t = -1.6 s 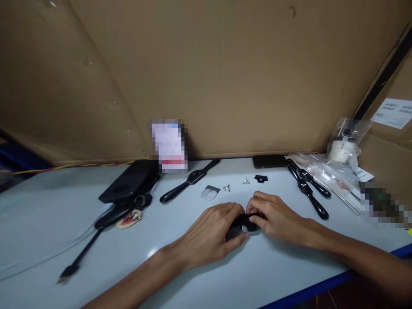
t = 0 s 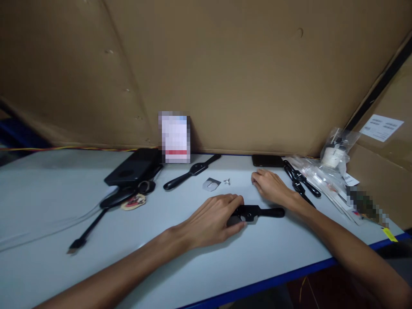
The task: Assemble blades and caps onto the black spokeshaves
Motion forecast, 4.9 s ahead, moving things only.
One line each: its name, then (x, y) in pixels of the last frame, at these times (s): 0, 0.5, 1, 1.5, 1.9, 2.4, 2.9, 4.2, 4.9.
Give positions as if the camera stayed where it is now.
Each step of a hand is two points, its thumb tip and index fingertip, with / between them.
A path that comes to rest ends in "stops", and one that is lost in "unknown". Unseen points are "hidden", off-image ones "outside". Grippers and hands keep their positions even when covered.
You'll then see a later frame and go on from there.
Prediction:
black spokeshave: (249, 212) (245, 213) (242, 214) stops
small silver thumb screw: (251, 188) (248, 209) hidden hidden hidden (248, 215) hidden hidden hidden
left hand: (242, 220)/(239, 214) (243, 222)/(239, 214) (243, 221)/(236, 216) (242, 222)/(238, 214) (243, 222)/(239, 214) (243, 223)/(238, 215) (243, 221)/(237, 216) (252, 223)/(239, 213) (252, 224)/(242, 212)
right hand: (256, 182)/(253, 185) (252, 208)/(249, 213) (255, 213)/(252, 221) (251, 216)/(246, 218) (253, 213)/(249, 217) (258, 219)/(249, 223) (251, 216)/(253, 221) (253, 212)/(249, 220) (249, 209)/(248, 216)

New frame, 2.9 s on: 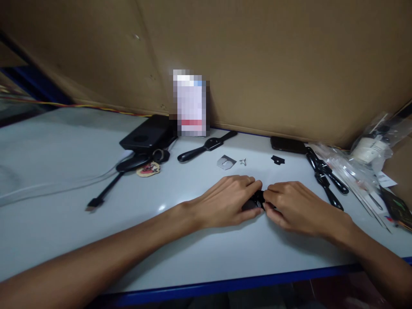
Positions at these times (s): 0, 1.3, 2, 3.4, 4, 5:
left hand: (258, 206)/(252, 200) (268, 210)/(254, 197) (268, 212)/(256, 197) (266, 213)/(259, 194) (266, 211)/(257, 194) (261, 210)/(257, 195)
right hand: (268, 203)/(270, 208) (271, 199)/(266, 207) (266, 195)/(265, 203) (268, 198)/(270, 208) (271, 201)/(265, 204) (266, 198)/(263, 203)

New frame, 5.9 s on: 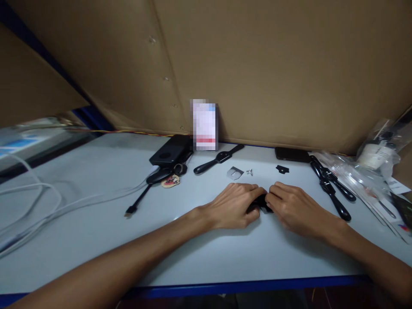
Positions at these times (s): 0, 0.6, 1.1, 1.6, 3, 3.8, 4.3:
left hand: (256, 209)/(257, 204) (267, 211)/(256, 200) (266, 208)/(261, 198) (266, 210)/(260, 200) (266, 211)/(265, 196) (265, 210)/(266, 195) (265, 210)/(263, 197)
right hand: (274, 200)/(270, 207) (269, 200)/(265, 205) (270, 202)/(263, 209) (266, 204)/(269, 208) (279, 205)/(271, 213) (275, 209)/(278, 197) (279, 204)/(269, 197)

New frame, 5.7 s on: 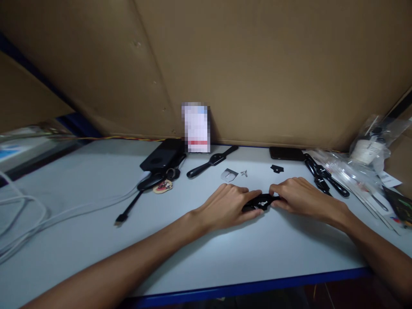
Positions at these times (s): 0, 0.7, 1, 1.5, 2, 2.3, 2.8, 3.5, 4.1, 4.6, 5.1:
black spokeshave: (262, 202) (262, 201) (260, 202) (260, 202) (260, 203) (259, 203) (254, 203) (261, 204) (260, 203) (272, 202) hidden
left hand: (260, 210)/(259, 196) (259, 211)/(260, 197) (261, 210)/(258, 198) (260, 210)/(260, 197) (260, 210)/(259, 198) (260, 210)/(255, 201) (258, 209)/(251, 204) (262, 213)/(262, 196) (262, 214)/(263, 198) (260, 204)/(265, 188) (240, 167)/(242, 165)
right hand: (275, 202)/(273, 197) (275, 200)/(274, 199) (274, 203)/(270, 207) (276, 203)/(267, 209) (274, 202)/(263, 205) (266, 205)/(269, 207) (262, 203)/(262, 203) (269, 208)/(276, 208) (269, 205)/(275, 208) (279, 204)/(264, 186) unknown

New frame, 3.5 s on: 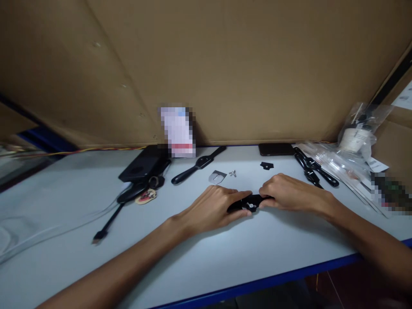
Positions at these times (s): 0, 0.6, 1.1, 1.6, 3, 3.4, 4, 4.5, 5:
black spokeshave: (250, 203) (249, 203) (256, 201) hidden (304, 184) stops
small silver thumb screw: (250, 206) (250, 206) (257, 202) hidden (304, 186) stops
black spokeshave: (204, 161) (204, 161) (204, 161) (204, 161) (249, 188) (252, 190) (244, 185) stops
slotted steel blade: (218, 177) (218, 177) (218, 177) (218, 177) (218, 177) (218, 177) (257, 203) (258, 204) (262, 204)
left hand: (252, 212)/(253, 195) (252, 213)/(253, 197) (248, 204)/(253, 186) (225, 168)/(229, 165) (233, 181)/(242, 174) (239, 191)/(243, 184) (236, 186)/(239, 183) (237, 190)/(236, 186) (238, 191)/(238, 186)
right hand: (260, 206)/(267, 205) (260, 204)/(266, 206) (268, 202)/(252, 185) unknown

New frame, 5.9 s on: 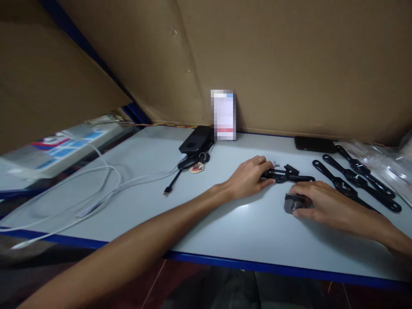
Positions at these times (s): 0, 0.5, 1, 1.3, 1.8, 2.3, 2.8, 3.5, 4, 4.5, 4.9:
black spokeshave: (280, 176) (279, 177) (279, 176) (288, 196) (291, 200) (290, 199) (289, 199) (285, 198) (286, 199) (291, 201) (292, 201)
slotted steel blade: (294, 203) (287, 222) (302, 239) (302, 170) (292, 187) (289, 199) (289, 199) hidden hidden hidden hidden
black spokeshave cap: (291, 170) (291, 170) (291, 170) (291, 170) (291, 170) (290, 169) (294, 171) (287, 196) (287, 197) (293, 200) (293, 200)
left hand: (273, 180)/(273, 172) (272, 180)/(272, 173) (272, 179)/(272, 172) (282, 199)/(285, 191) (282, 204)/(279, 192) (285, 204)/(279, 193) (287, 207)/(286, 193) (291, 211)/(285, 192) (289, 211)/(285, 194) (290, 208)/(287, 195) (284, 207)/(290, 195)
right hand: (296, 209)/(296, 207) (295, 222)/(276, 219) (296, 231)/(295, 236) (301, 169)/(303, 177) (294, 183)/(287, 180) (297, 175)/(290, 177) (297, 174)/(299, 175) (295, 197)/(298, 199) (292, 198)/(291, 196) (292, 170)/(287, 169) (288, 167)/(284, 171)

